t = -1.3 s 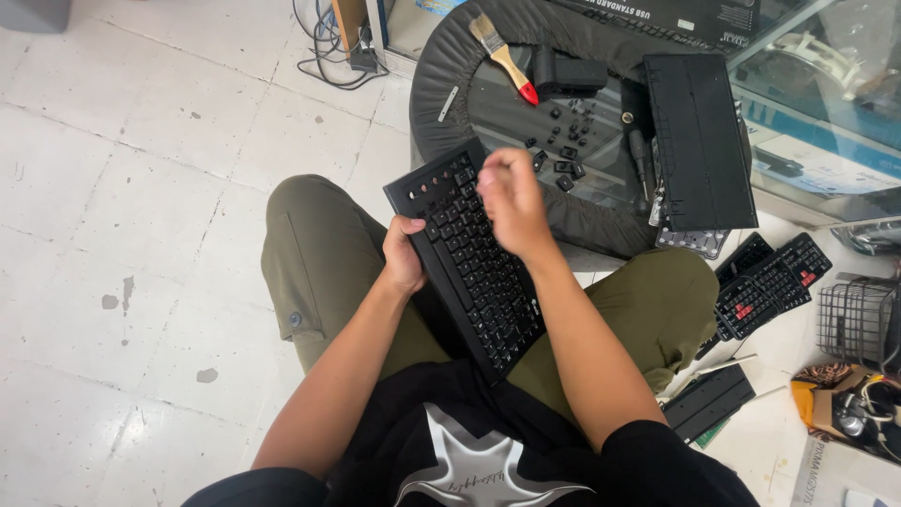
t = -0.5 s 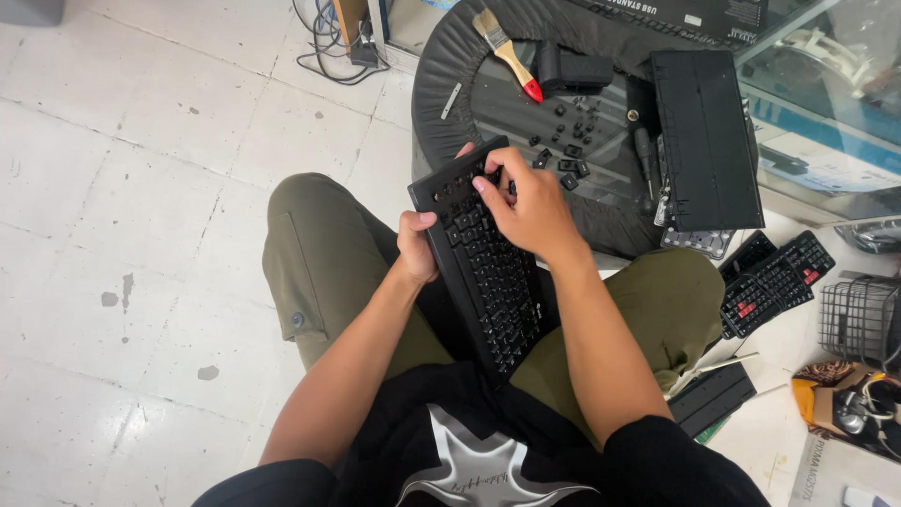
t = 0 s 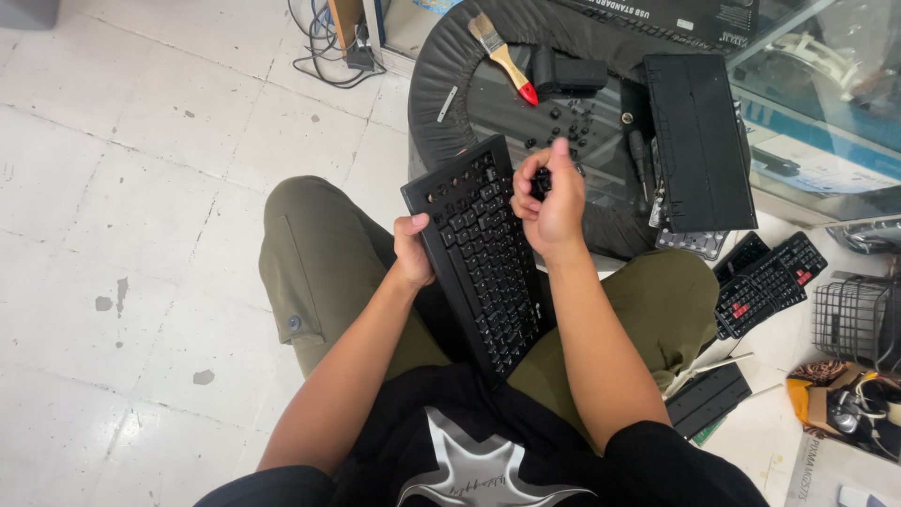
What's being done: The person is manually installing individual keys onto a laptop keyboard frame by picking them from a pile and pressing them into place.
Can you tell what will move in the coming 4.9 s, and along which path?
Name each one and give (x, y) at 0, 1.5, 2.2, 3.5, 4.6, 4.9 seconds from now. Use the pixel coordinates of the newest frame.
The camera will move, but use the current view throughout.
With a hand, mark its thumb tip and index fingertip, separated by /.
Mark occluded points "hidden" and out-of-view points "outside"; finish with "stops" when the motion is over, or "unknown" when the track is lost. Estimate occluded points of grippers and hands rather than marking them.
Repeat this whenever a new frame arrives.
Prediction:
black keyboard with missing keys: (481, 259) (478, 259) (467, 260) (474, 257) (496, 248) (495, 252)
left hand: (423, 204)/(467, 198) (409, 210)/(449, 142) (404, 183)/(440, 185) (433, 208)/(437, 211) (441, 202)/(451, 195) (450, 202)/(462, 195)
right hand: (561, 141)/(529, 172) (503, 164)/(504, 164) (526, 136)/(540, 142) (451, 225)/(447, 200) (527, 195)/(531, 175) (457, 233)/(456, 206)

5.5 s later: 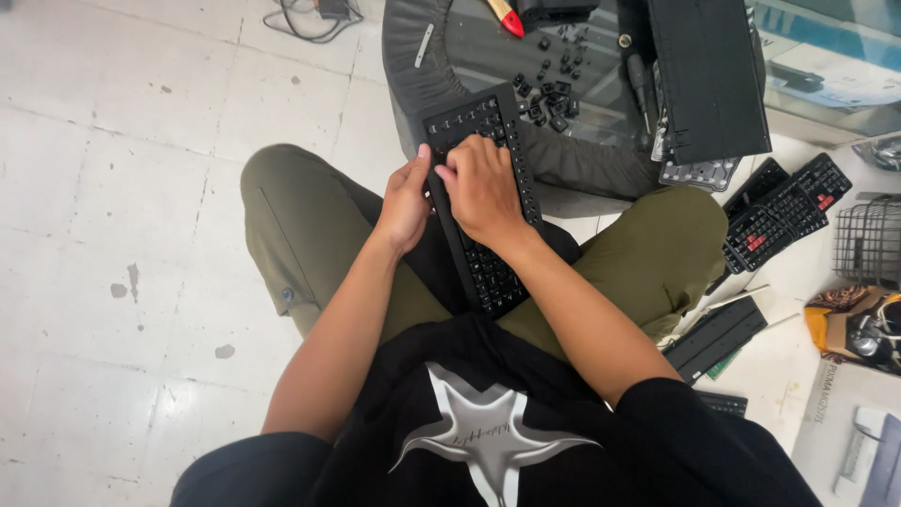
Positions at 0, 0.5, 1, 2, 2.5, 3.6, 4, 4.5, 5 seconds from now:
black keyboard with missing keys: (486, 200) (487, 201) (468, 202) (471, 204) (467, 206) (476, 206) (474, 208) (471, 214) (471, 216)
left hand: (427, 153)/(446, 164) (430, 148)/(448, 161) (422, 142)/(433, 151) (432, 142)/(427, 159) (436, 151)/(442, 163) (440, 149)/(443, 159) (442, 156)/(449, 162) (433, 170)/(454, 174) (427, 166)/(459, 171)
right hand: (440, 166)/(453, 173) (484, 150)/(475, 148) (445, 185)/(442, 160) (488, 151)/(482, 144) (450, 180)/(454, 164) (501, 157)/(504, 158) (463, 177)/(477, 166) (465, 187)/(473, 169) (459, 189)/(466, 168)

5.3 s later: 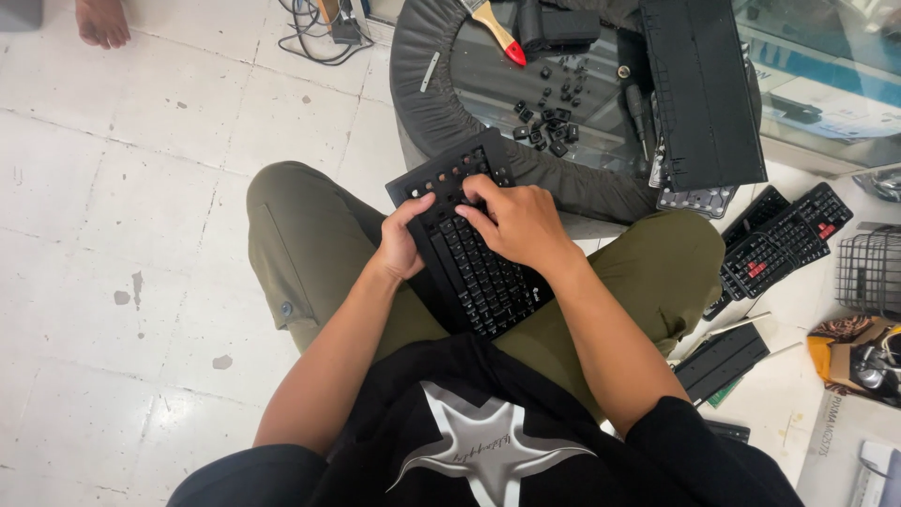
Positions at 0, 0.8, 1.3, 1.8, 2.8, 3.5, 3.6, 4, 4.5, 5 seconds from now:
black keyboard with missing keys: (472, 234) (476, 236) (474, 237) (470, 238) (475, 241) (457, 247) (458, 247) (460, 248) (454, 241) (451, 241)
handful of black keycaps: hidden hidden hidden hidden hidden hidden hidden hidden (568, 142) (571, 119)
left hand: (431, 191)/(459, 196) (421, 181)/(460, 186) (427, 179)/(456, 181) (409, 193)/(450, 195) (367, 171)/(454, 177) (410, 178)/(456, 188) (409, 178)/(455, 187) (407, 175)/(453, 183) (407, 170)/(453, 179) (409, 168)/(451, 169)
right hand: (464, 210)/(467, 196) (488, 197)/(490, 174) (484, 199)/(484, 180) (480, 206)/(475, 187) (536, 164)/(531, 182) (464, 212)/(466, 194) (462, 209)/(463, 195) (471, 202)/(475, 195) (571, 113)/(565, 124) (562, 119)/(565, 112)

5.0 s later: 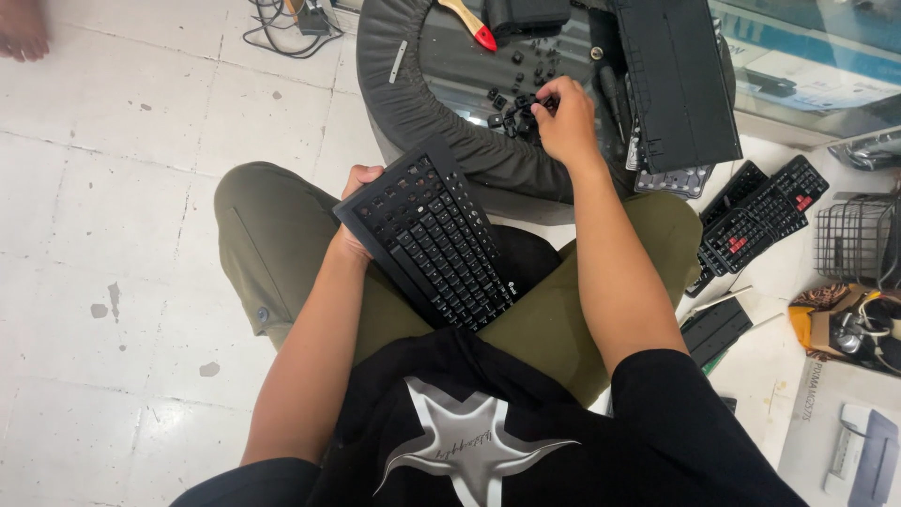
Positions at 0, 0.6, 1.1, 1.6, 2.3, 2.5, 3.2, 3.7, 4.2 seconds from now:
black keyboard with missing keys: (429, 237) (429, 238) (441, 205) (454, 205) (439, 209) (446, 215) (449, 224) stops
left hand: (382, 164)/(425, 164) (380, 158)/(416, 143) (341, 167)/(390, 166) (402, 165)/(414, 166) (401, 164)/(417, 176) (409, 168)/(421, 180) (415, 174)/(426, 189) stops
right hand: (537, 106)/(540, 99) (556, 143)/(537, 136) (483, 164)/(467, 174) (494, 164)/(488, 168) (477, 187)/(471, 156) (415, 213)/(414, 184) (424, 200)/(428, 201) (431, 202)/(428, 201) (429, 202)/(428, 190)

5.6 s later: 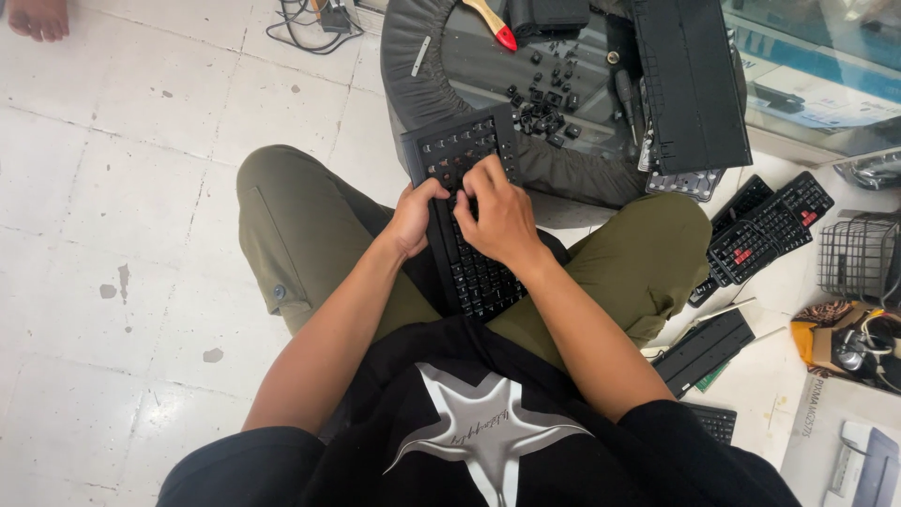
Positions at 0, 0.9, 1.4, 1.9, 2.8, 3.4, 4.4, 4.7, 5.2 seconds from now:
left hand: (445, 190)/(440, 186) (439, 185)/(437, 190) (436, 182)/(431, 179) (439, 186)/(450, 185) (438, 185)/(456, 188) (439, 184)/(460, 185) (443, 174)/(465, 185) (442, 179)/(463, 186) (442, 213)/(461, 208)
right hand: (460, 193)/(470, 196) (500, 264)/(520, 263) (502, 270)/(510, 266) (592, 105)/(588, 101) (471, 206)/(474, 182) (467, 195)/(475, 184) (506, 176)/(508, 162) (566, 164)/(549, 165) (482, 202)/(484, 186)

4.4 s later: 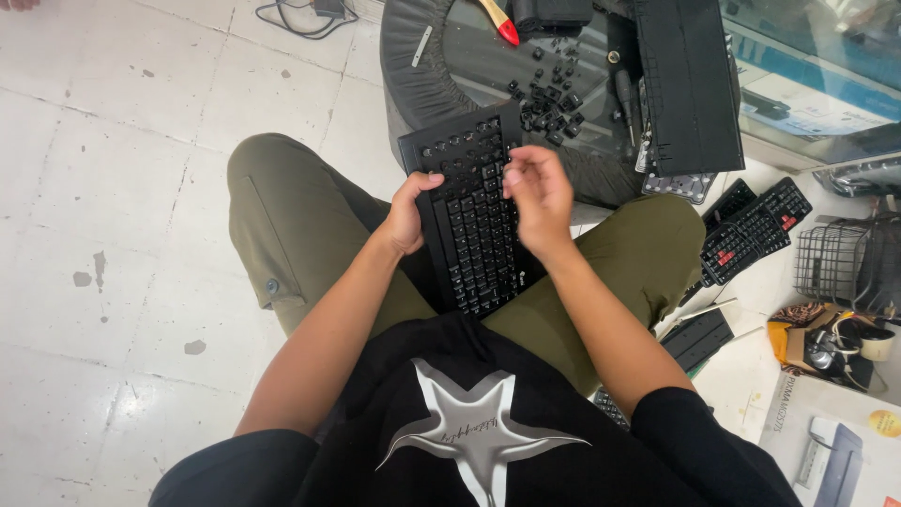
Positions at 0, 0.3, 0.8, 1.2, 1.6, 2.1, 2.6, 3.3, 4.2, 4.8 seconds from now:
left hand: (448, 165)/(469, 177) (447, 170)/(466, 178) (446, 205)/(465, 201) (441, 203)/(464, 196) (440, 186)/(462, 184) (412, 146)/(471, 152) (389, 138)/(478, 143) (396, 144)/(472, 142) (399, 126)/(465, 133) (380, 140)/(463, 150)
right hand: (511, 170)/(514, 156) (571, 161)/(553, 160) (488, 195)/(490, 179) (483, 191)/(485, 177) (489, 181)/(485, 165) (572, 157)/(560, 165) (514, 161)/(525, 153) (512, 295)/(555, 286) (559, 100)/(555, 93) (518, 155)/(526, 134)

